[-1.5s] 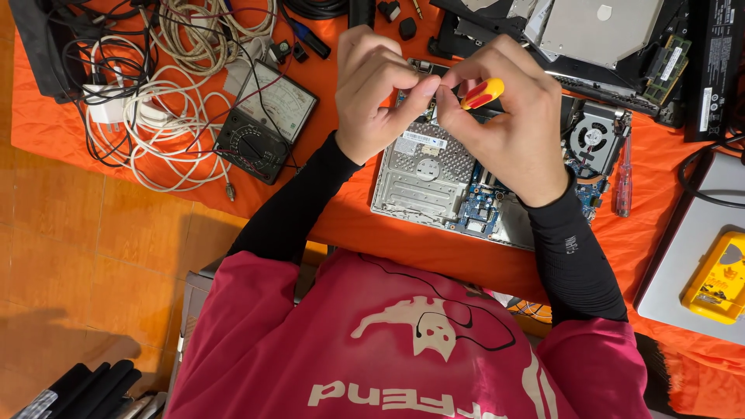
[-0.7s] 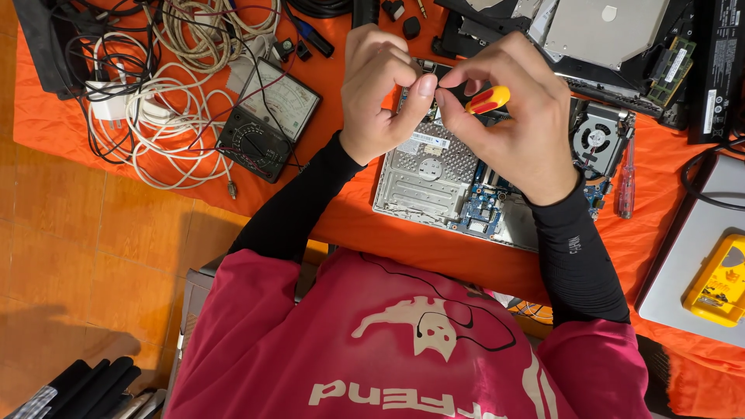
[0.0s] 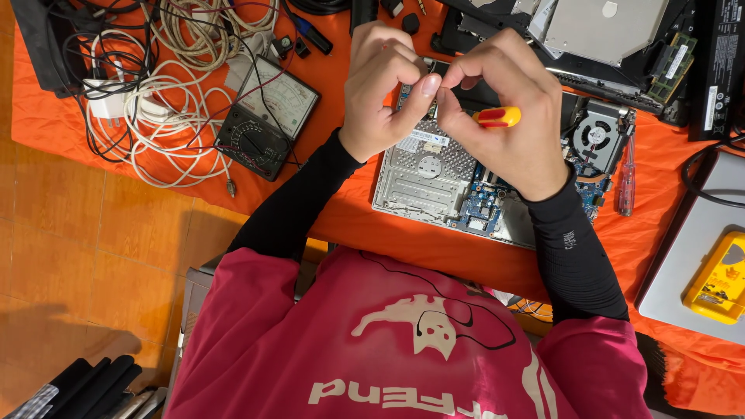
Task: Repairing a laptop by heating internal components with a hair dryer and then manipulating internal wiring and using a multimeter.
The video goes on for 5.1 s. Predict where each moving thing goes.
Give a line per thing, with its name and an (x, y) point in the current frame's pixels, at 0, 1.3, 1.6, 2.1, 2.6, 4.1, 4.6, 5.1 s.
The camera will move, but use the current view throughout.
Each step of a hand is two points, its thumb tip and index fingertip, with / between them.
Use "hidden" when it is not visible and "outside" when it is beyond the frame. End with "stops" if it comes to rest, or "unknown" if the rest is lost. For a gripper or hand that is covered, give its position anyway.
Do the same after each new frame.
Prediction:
yellow and red screwdriver: (494, 118) (489, 116) (490, 117) (493, 112) (488, 110) (487, 49) stops
left hand: (437, 75)/(413, 87) (434, 71)/(414, 84) (436, 71)/(413, 83) (431, 65)/(411, 78) (434, 71)/(415, 81) (380, 52)/(396, 25) stops
right hand: (449, 95)/(459, 87) (447, 89)/(458, 84) (447, 92)/(458, 85) (442, 85)/(454, 74) (445, 86)/(454, 78) (465, 57)/(472, 46) (457, 71)/outside (454, 72)/outside

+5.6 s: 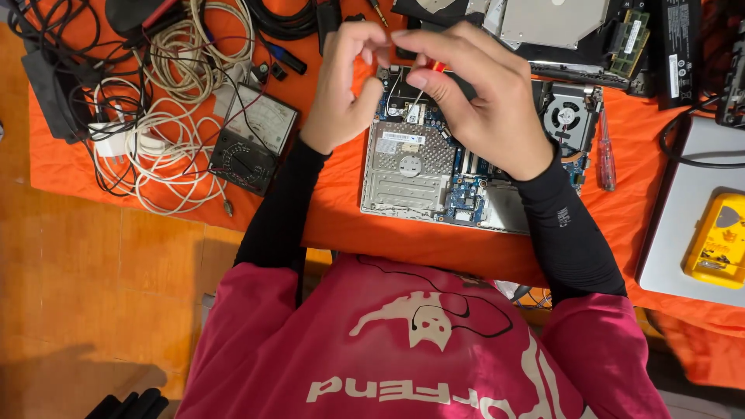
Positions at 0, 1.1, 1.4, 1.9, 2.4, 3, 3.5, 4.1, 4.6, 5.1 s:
yellow and red screwdriver: (433, 70) (429, 88) (439, 79) (422, 103) (420, 92) hidden hidden hidden (437, 56) (422, 60)
left hand: (368, 78)/(379, 37) (383, 79)/(390, 63) (363, 56)/(374, 28) (357, 63)/(387, 37) (353, 61)/(379, 45) (333, 63)/(339, 36) (337, 57)/(340, 25) (346, 62)/(352, 28) (353, 44)/(360, 10) (360, 38)/(367, 14)
right hand: (410, 78)/(407, 45) (412, 107)/(401, 64) (434, 85)/(411, 54) (414, 107)/(400, 74) (412, 110)/(397, 78) (402, 107)/(386, 74) (414, 92)/(395, 54) (415, 84)/(396, 45) (425, 71)/(410, 35) (421, 78)/(397, 35)

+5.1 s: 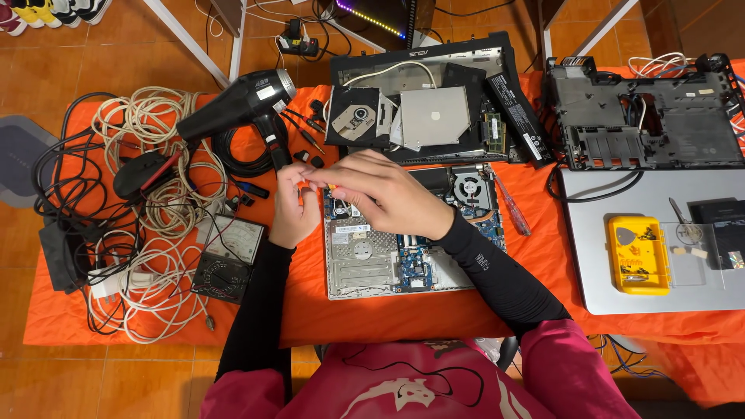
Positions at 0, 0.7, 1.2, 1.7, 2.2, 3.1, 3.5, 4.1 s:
yellow and red screwdriver: (332, 187) (337, 191) (338, 194) (343, 194) (341, 190) (342, 193) (342, 195) (342, 200)
left hand: (308, 185)/(308, 170) (346, 230)/(337, 198) (347, 229)/(337, 203) (347, 230)/(337, 205) (346, 233)/(339, 211) (347, 240)/(341, 225) stops
right hand: (335, 197)/(311, 177) (331, 206)/(312, 183) (336, 212)/(315, 185) (338, 204)/(320, 183) (336, 205)/(320, 180) (346, 200)/(331, 178) (347, 204)/(330, 182) (336, 215)/(327, 193)

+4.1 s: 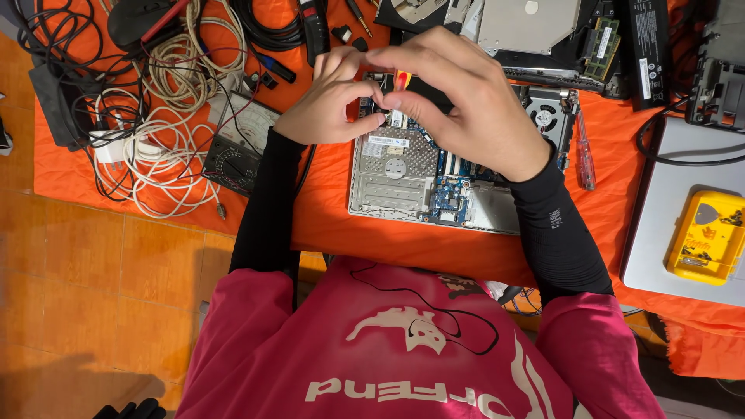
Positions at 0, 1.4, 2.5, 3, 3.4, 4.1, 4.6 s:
yellow and red screwdriver: (400, 81) hidden outside outside outside (686, 201) (640, 194)
left hand: (382, 123)/(380, 109) (398, 101)/(401, 90) (366, 82)/(389, 78) (374, 81)/(396, 76) (373, 88)/(403, 88) (428, 132)/(427, 108) (426, 119)/(425, 99)

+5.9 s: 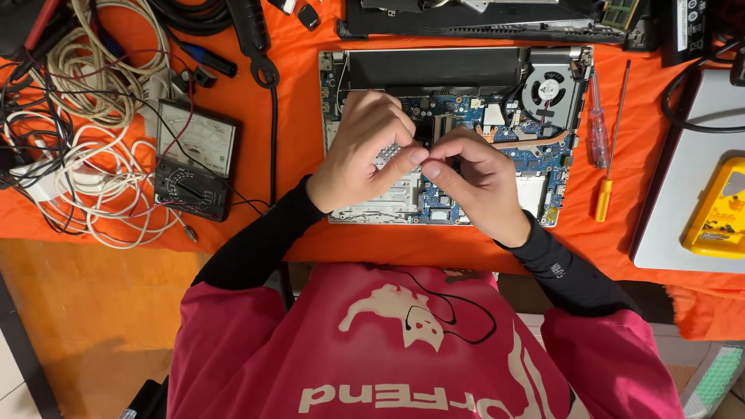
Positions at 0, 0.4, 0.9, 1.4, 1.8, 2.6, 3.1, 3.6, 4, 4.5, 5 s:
small wireless card with white label: (402, 103) (402, 103) (402, 103) (402, 103) (378, 102) (375, 68) (417, 41) (429, 47) (432, 43) (429, 36) (428, 30)
left hand: (428, 157)/(400, 152) (428, 165)/(406, 150) (430, 156)/(406, 150) (335, 95)/(362, 75) (378, 121)/(368, 91) (381, 93)/(374, 60) (420, 66)/(415, 26) (413, 46)/(433, 28) (418, 51)/(434, 15) (418, 52)/(413, 42) (415, 70)/(418, 54)
right hand: (429, 171)/(429, 163) (430, 171)/(427, 162) (429, 165)/(430, 158) (486, 134)/(490, 131) (579, 76)/(581, 83) (589, 50)/(587, 41) (469, 61)/(475, 32) (439, 57)/(447, 49) (441, 56)/(450, 51) (441, 59)/(447, 42) (447, 59)/(444, 33)

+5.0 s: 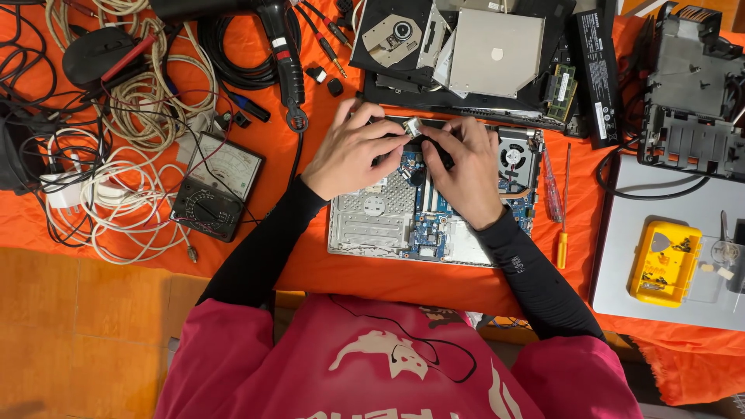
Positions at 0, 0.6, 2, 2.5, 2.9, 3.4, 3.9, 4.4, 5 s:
small wireless card with white label: (412, 126) (392, 160) stops
red multimeter probe: (129, 57) (129, 57) (119, 43) (71, 24) (407, 166) (449, 183) (439, 182) (426, 185) (425, 184)
black multimeter probe: hidden hidden hidden (55, 93) (234, 129) (432, 170) (357, 140) (362, 140) (366, 139)
left hand: (401, 151)/(404, 141) (382, 140)/(387, 129) (111, 58)/(84, 47) (44, 43)/(31, 25) (376, 186)/(401, 170) (407, 193)/(416, 179) (363, 143)/(356, 113) (363, 138)/(366, 138) (373, 143)/(373, 139)
right hand: (425, 146)/(423, 129) (426, 146)/(425, 132) (426, 137)/(422, 128) (429, 151)/(424, 139) (414, 176)/(466, 122) (441, 174)/(448, 144) (442, 191)/(435, 174) (426, 191)/(418, 180) (427, 191)/(420, 182)

